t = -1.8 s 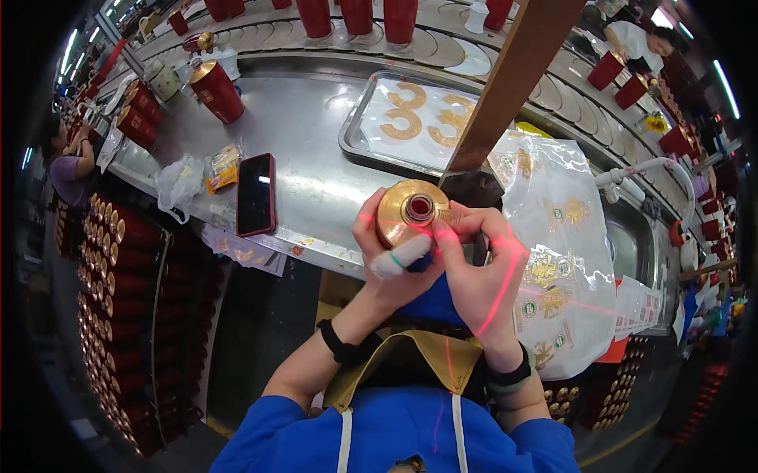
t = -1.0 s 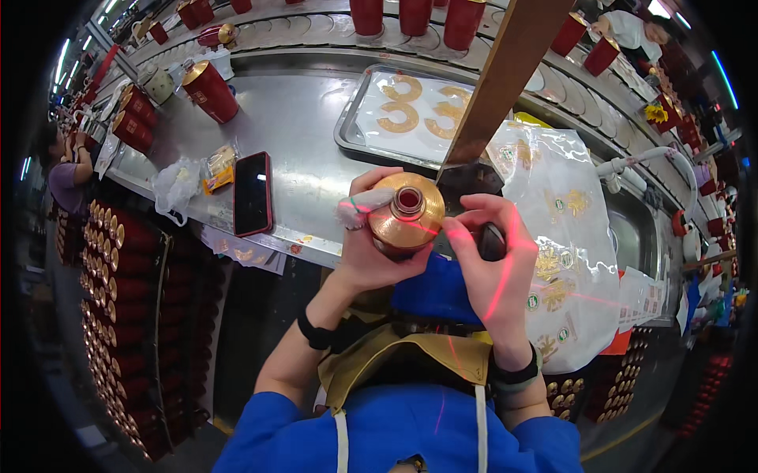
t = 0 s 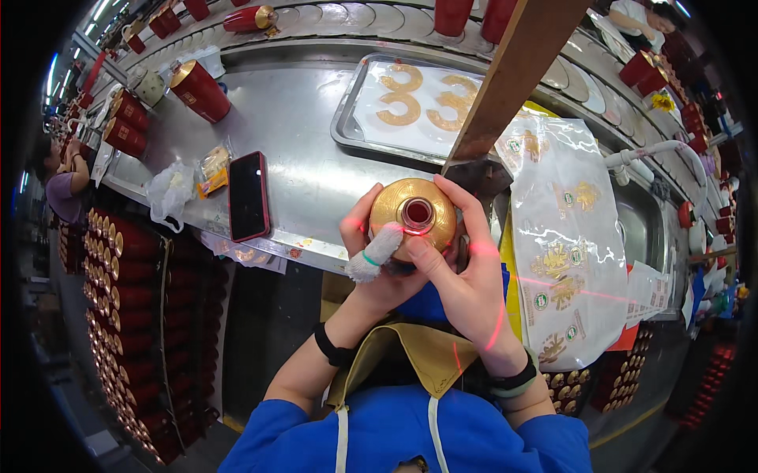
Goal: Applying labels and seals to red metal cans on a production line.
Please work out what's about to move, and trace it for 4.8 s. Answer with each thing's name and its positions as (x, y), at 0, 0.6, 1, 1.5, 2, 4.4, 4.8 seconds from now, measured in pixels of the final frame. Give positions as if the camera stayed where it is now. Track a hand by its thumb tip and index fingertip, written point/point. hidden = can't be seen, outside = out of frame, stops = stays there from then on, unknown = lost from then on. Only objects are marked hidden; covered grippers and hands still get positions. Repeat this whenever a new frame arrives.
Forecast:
red bottle with gold top: (412, 222) (416, 217) (415, 222) (430, 209) (430, 227) (402, 227) (402, 227)
dark green scraper card: (462, 251) (480, 231) (494, 216) (434, 249) (450, 243) hidden hidden
left hand: (444, 250)/(401, 219) (444, 239)/(447, 220) (450, 246)/(410, 199) (461, 233)/(412, 182) (460, 245)/(418, 180) unknown
right hand: (412, 243)/(438, 184) (479, 228)/(450, 189) (490, 233)/(493, 179) (465, 255)/(435, 256) (475, 245)/(455, 247) unknown

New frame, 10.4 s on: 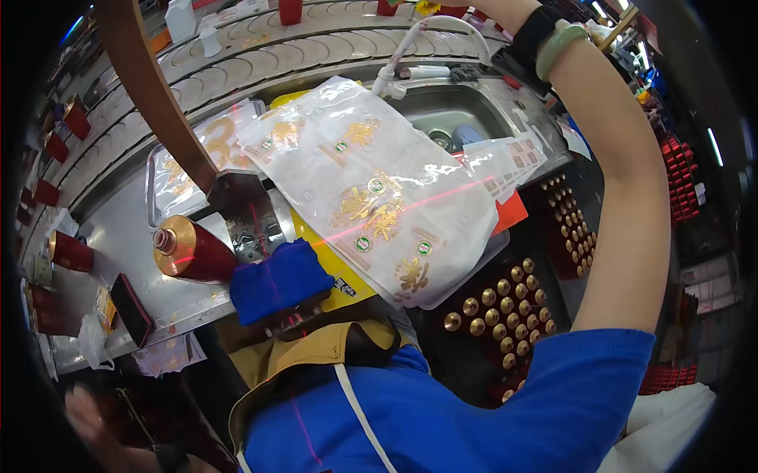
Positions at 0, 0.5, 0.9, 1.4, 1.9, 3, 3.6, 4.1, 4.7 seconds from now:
dark green scraper card: hidden hidden hidden (342, 38) (318, 77) (339, 75) (356, 55) (383, 42) (381, 23)
right hand: outside (407, 10)/(404, 9) (396, 27)/(383, 24) (360, 42)/(347, 39) (327, 74)/(319, 78) (348, 75)/(335, 74) (368, 62)/(358, 56) (390, 44)/(379, 39) (390, 28)/(378, 22)

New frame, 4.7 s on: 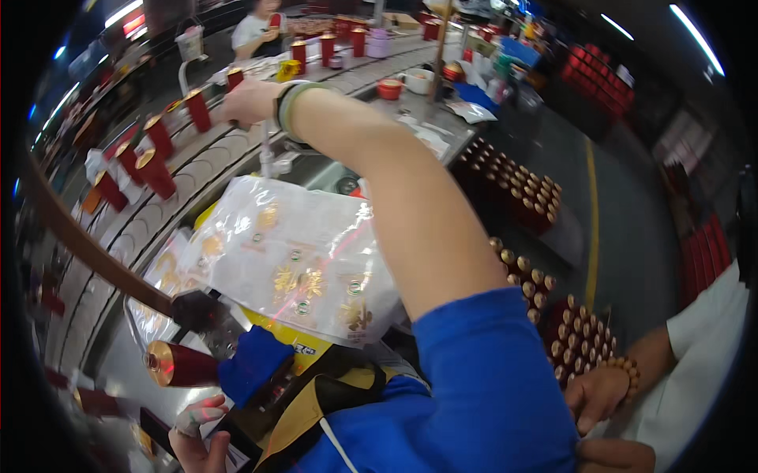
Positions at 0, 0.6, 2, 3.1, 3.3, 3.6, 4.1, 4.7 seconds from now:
dark green scraper card: (235, 123) (227, 127) (230, 138) (209, 146) (208, 147) (203, 152) (201, 154) (199, 160)
left hand: (221, 429)/(220, 409) (252, 417)/(252, 398) (312, 416)/(318, 391) (475, 324)/(483, 313) (473, 326)/(484, 310) (476, 323)/(486, 302) (475, 325)/(487, 300) (475, 327)/(485, 306)
right hand: (243, 123)/(232, 122) (238, 127)/(226, 127) (236, 137)/(227, 135) (215, 144)/(205, 143) (215, 144)/(207, 142) (211, 150)/(205, 146) (209, 152)/(202, 150) (204, 155)/(197, 157)

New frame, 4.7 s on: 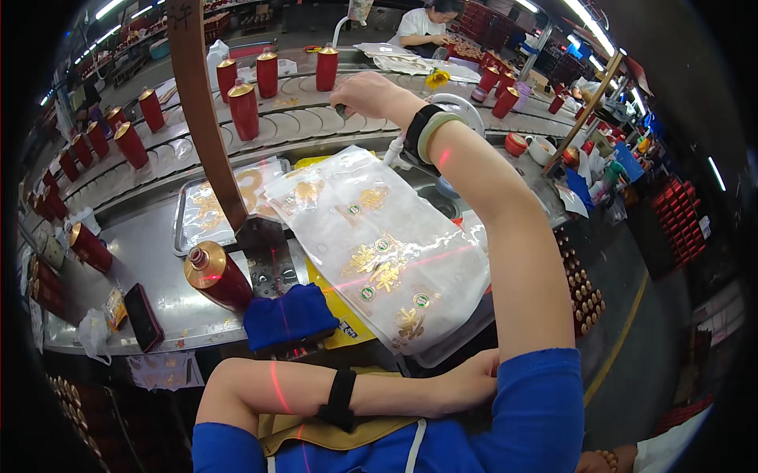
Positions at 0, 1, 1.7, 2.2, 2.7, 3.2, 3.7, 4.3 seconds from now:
dark green scraper card: (342, 111) (332, 112) (311, 120) (300, 206) (327, 170) (363, 127) (405, 81) (214, 274)
left hand: (520, 380)/(530, 368) (396, 334)/(407, 314) (160, 311)/(169, 272) (158, 313)/(159, 296) (154, 317)/(155, 298) (161, 304)/(154, 281) (190, 309)/(158, 274) (248, 272)/(201, 255)
right hand: (350, 111)/(343, 107) (339, 114)/(330, 107) (313, 118)/(308, 119) (296, 201)/(287, 185) (319, 70)/(322, 36) unknown

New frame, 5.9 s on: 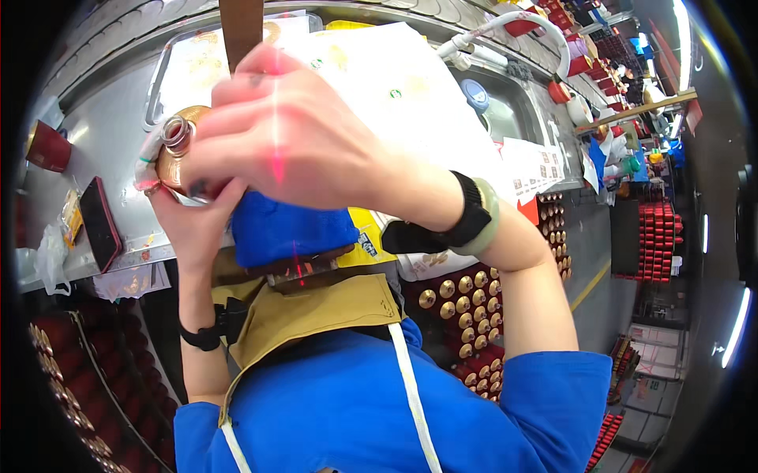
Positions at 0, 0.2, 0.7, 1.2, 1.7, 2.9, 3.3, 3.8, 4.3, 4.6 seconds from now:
red bottle with gold top: (186, 151) (193, 153) (218, 153) (217, 153) (224, 151) (220, 163) (217, 161) stops
dark green scraper card: (201, 187) (211, 199) (231, 224) (213, 155) (216, 163) (218, 192) (231, 234) (231, 172) (221, 161) (222, 152)
left hand: (239, 177)/(180, 137) (228, 176)/(170, 136) (245, 167)/(189, 124) (248, 162)/(178, 136) (248, 170)/(185, 133) (255, 184)/(187, 137) (251, 182)/(178, 163) (256, 180)/(177, 147) (238, 189)/(181, 135) (250, 192)/(190, 133)
right hand: (230, 177)/(215, 177) (235, 206)/(234, 202) (256, 194)/(230, 198) (250, 184)/(218, 178) (252, 164)/(225, 163) (254, 186)/(224, 190) (261, 195)/(230, 201) (262, 177)/(237, 173) (254, 176)/(228, 174) (262, 164)/(239, 159)

